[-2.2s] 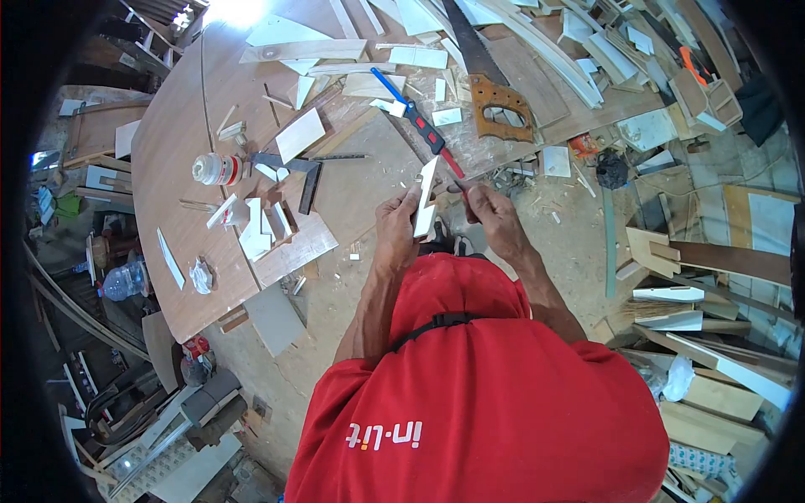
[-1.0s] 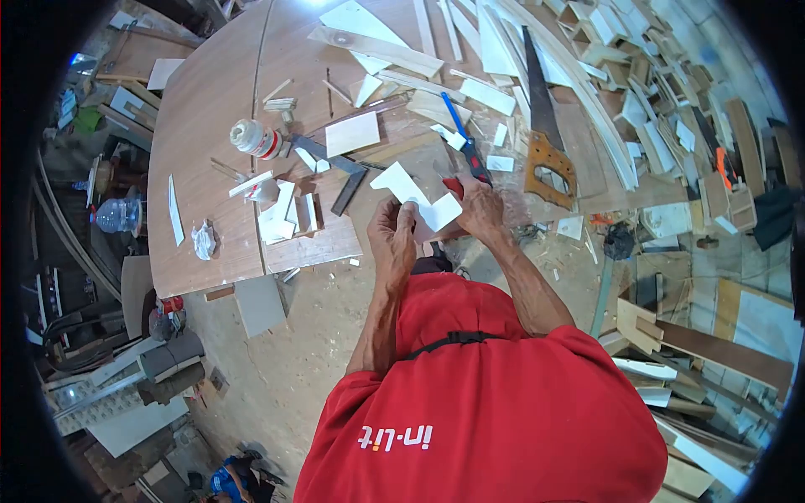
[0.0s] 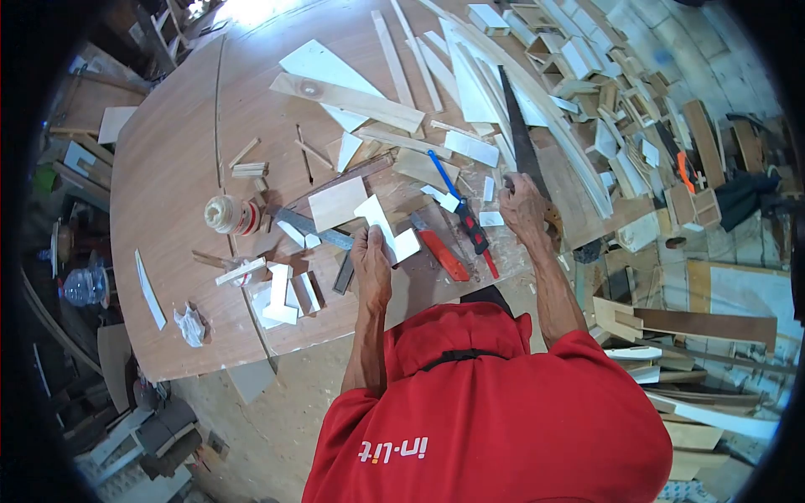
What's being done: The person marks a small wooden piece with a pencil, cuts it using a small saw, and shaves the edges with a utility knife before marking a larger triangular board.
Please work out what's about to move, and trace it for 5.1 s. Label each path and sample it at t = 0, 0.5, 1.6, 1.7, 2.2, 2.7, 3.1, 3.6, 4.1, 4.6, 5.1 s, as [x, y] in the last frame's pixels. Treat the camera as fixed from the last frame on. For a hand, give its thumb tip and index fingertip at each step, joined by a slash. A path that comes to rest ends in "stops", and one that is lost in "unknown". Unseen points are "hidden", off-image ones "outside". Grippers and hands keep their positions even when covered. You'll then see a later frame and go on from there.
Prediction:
notched white wooden piece: [385, 231] [424, 222] [450, 212] [456, 222] [445, 223] [454, 223] [464, 231] [439, 204] [455, 237] [440, 195] [439, 202]
brown rectangular sanding board: [560, 182] [556, 174] [492, 221] [482, 222] [458, 187] [462, 175] [460, 186] [481, 171] [449, 191] [522, 179] [506, 195]
left hand: [374, 228]/[384, 237] [414, 213]/[422, 222] [441, 199]/[454, 212] [444, 201]/[456, 213] [431, 208]/[443, 219] [443, 207]/[453, 223] [447, 200]/[460, 212] [439, 197]/[456, 194] [440, 205]/[453, 218] [441, 201]/[435, 202] [432, 202]/[432, 199]
right hand: [505, 189]/[511, 176] [559, 199]/[580, 184] [512, 209]/[508, 188] [499, 206]/[495, 187] [484, 181]/[476, 165] [491, 171]/[485, 153] [495, 168]/[490, 152] [506, 152]/[501, 136] [482, 174]/[474, 159] [535, 175]/[512, 179] [518, 181]/[500, 189]

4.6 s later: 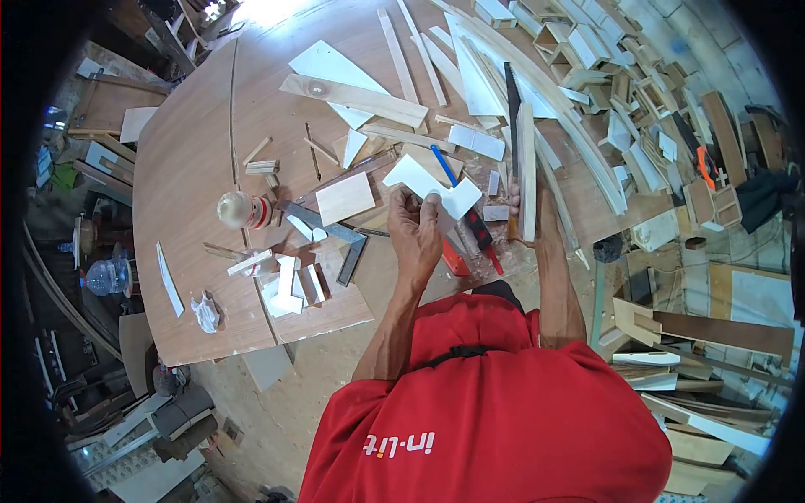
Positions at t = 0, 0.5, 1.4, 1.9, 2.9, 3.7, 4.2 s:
notched white wooden piece: [431, 189] [431, 195] [373, 191] [401, 175] [404, 180] [432, 215] [405, 198]
brown rectangular sanding board: [526, 172] [507, 189] [480, 229] [481, 212] [473, 201] [458, 172] [462, 193]
left hand: [432, 195]/[427, 196] [423, 195]/[425, 193] [363, 182]/[376, 187] [415, 198]/[411, 192] [409, 198]/[404, 190] [412, 215]/[412, 202] [408, 200]/[405, 196]
right hand: [537, 168]/[514, 172] [516, 173]/[500, 182] [494, 219]/[490, 198] [501, 200]/[498, 175] [490, 187]/[487, 169] [490, 173]/[479, 152] [493, 186]/[486, 166]

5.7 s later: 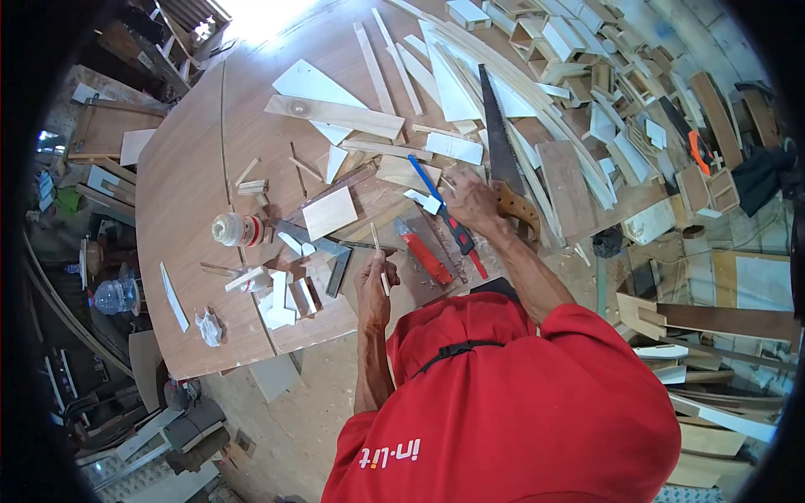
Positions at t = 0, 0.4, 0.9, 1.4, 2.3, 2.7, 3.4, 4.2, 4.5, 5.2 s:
notched white wooden piece: [380, 259] [375, 262] [353, 253] [327, 263] [360, 273] [351, 283] [357, 278] [374, 249] [374, 250] [383, 259]
small saw with blue blade: [449, 219] [451, 221] [448, 202] stops
wide white rectangular panel: [330, 214] [330, 214] [330, 214] [326, 211] [377, 236] [363, 239] [374, 247] [403, 249] [407, 250] [414, 255]
left hand: [379, 254]/[393, 253] [373, 258]/[383, 256] [351, 248]/[364, 246] [318, 256]/[333, 248] [351, 248]/[368, 248] [338, 256]/[357, 254] [334, 251]/[368, 258] [379, 263]/[379, 242] [383, 264]/[379, 241] [379, 280]/[382, 251]
right hand: [447, 188]/[452, 176] [433, 181]/[441, 169] [401, 192]/[408, 192] [347, 200]/[356, 194] [410, 223]/[412, 224] [405, 221]/[401, 230] [421, 235]/[401, 233] [428, 250]/[433, 219] [432, 250]/[436, 221] [436, 253]/[437, 226]

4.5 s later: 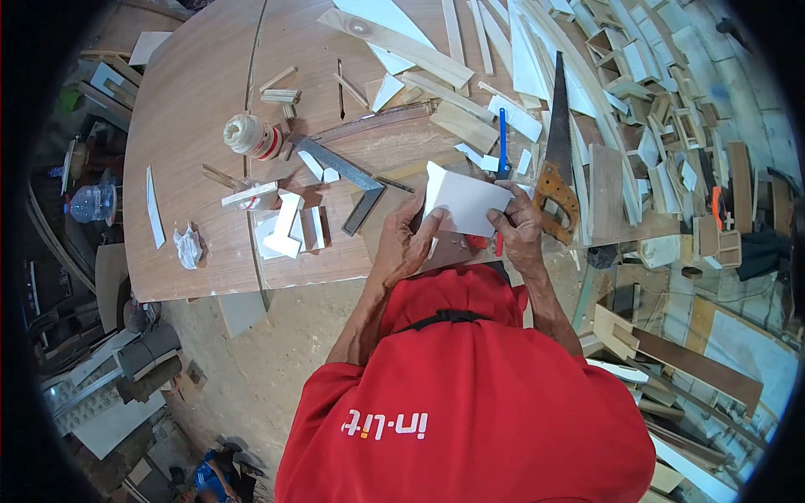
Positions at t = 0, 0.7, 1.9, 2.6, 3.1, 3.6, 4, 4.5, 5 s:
notched white wooden piece: [431, 192] [437, 205] [418, 231] [408, 180] [407, 163] [426, 159] [411, 175] [414, 180] [427, 169]
wide white rectangular panel: [469, 202] [472, 210] [463, 201] [466, 171] [453, 135] [446, 132] stops
narrow white rectangular panel: [516, 118] [516, 118] [516, 118] [516, 118] [516, 118] [515, 117] [505, 112] [519, 105] [456, 139]
left hand: [441, 211]/[438, 185] [427, 227]/[435, 197] [424, 197]/[438, 199] [418, 162]/[422, 166] [418, 159]/[419, 161] [439, 147]/[435, 155] [414, 158]/[421, 169] [415, 161]/[424, 172] [418, 153]/[434, 160]
right hand: [488, 211]/[497, 183] [491, 215]/[497, 187] [487, 199]/[487, 177] [492, 174]/[491, 158] [485, 152]/[489, 138] [526, 146]/[532, 130] [522, 133]/[529, 117] [526, 118]/[534, 114] [468, 150]/[462, 149]

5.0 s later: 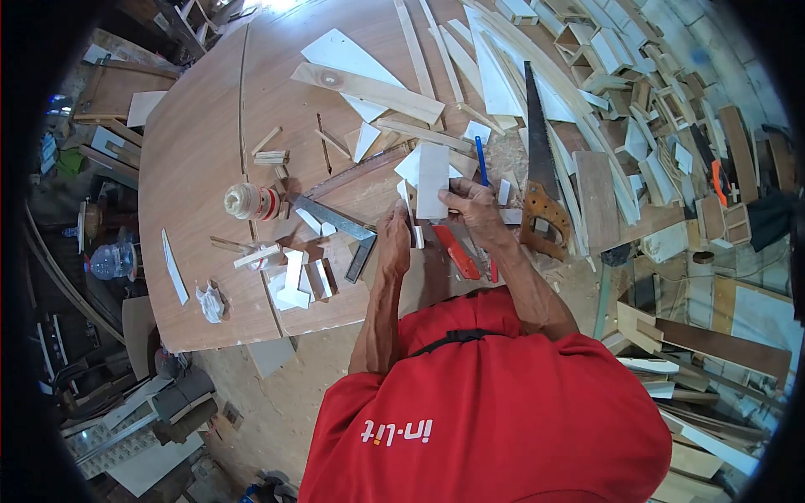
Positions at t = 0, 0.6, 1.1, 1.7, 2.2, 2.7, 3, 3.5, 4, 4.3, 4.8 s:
notched white wooden piece: [410, 214] [422, 216] [428, 218] [394, 204] [378, 196] [372, 199] [387, 184] [391, 180] [387, 195] stops
wide white rectangular panel: [410, 167] [410, 167] [410, 167] [410, 167] [406, 180] [397, 184] [398, 175] [395, 172] [386, 178] stops
narrow white rectangular panel: [433, 180] [461, 172] [455, 211] [440, 170] [395, 184] [388, 181] [391, 171] [390, 168] [396, 171] stops
large handsaw with wooden handle: [541, 170] [541, 170] [541, 170] [541, 170] [541, 170] [541, 170] [541, 170] [547, 175] [579, 167] [596, 149] [591, 140]
left hand: [398, 201]/[416, 203] [410, 199]/[425, 213] [418, 202]/[433, 203] [402, 194]/[406, 201] [385, 187]/[390, 193] [381, 196]/[380, 203] [400, 197]/[390, 191] [410, 194]/[388, 178] [491, 164]/[479, 150] [523, 145]/[505, 129] [508, 113]/[485, 100]
right hand: [442, 192]/[438, 190] [467, 182]/[462, 179] [467, 201]/[458, 195] [451, 182]/[457, 167] [427, 193]/[429, 186] [455, 180]/[461, 161] [480, 191]/[481, 188] [535, 253]/[540, 233] [570, 248]/[579, 228] [596, 222]/[601, 203] [584, 206]/[585, 192]

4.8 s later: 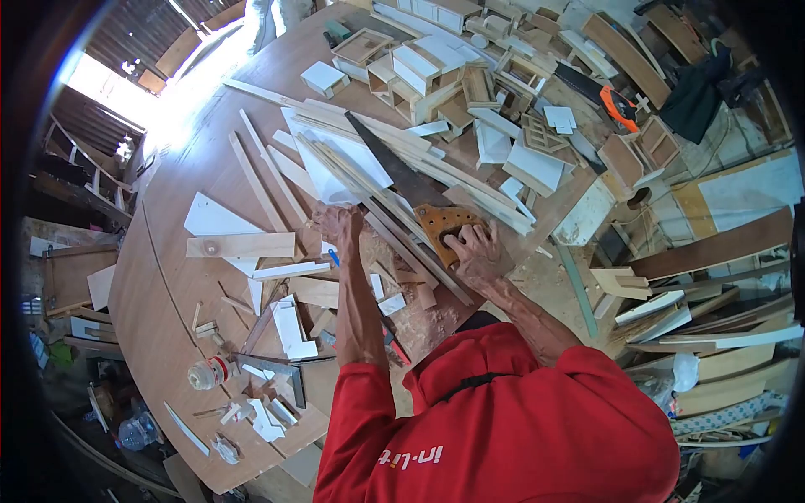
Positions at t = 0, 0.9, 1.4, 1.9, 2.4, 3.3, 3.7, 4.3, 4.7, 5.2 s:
large handsaw with wooden handle: [421, 195] [426, 184] [429, 171] [413, 179] stops
large white triangular board: [340, 166] [334, 160] [334, 149] [330, 156] [306, 167] [262, 228] [292, 228] [370, 223] [372, 245] [363, 261]
left hand: [348, 207]/[325, 205] [328, 183]/[328, 180] [326, 167]/[326, 166] [326, 181]/[327, 177] [299, 194]/[302, 186] [238, 284]/[240, 271] [284, 291]/[280, 275] [356, 300]/[346, 275] [341, 311]/[337, 285] [318, 321]/[316, 297]
right hand: [456, 256]/[449, 243] [474, 244]/[464, 224] [463, 232]/[465, 218] [425, 254]/[435, 234] [429, 245]/[434, 230] [425, 250]/[428, 230] [445, 247]/[441, 229] [422, 246]/[422, 229] [420, 279]/[417, 260] [456, 297]/[439, 285]

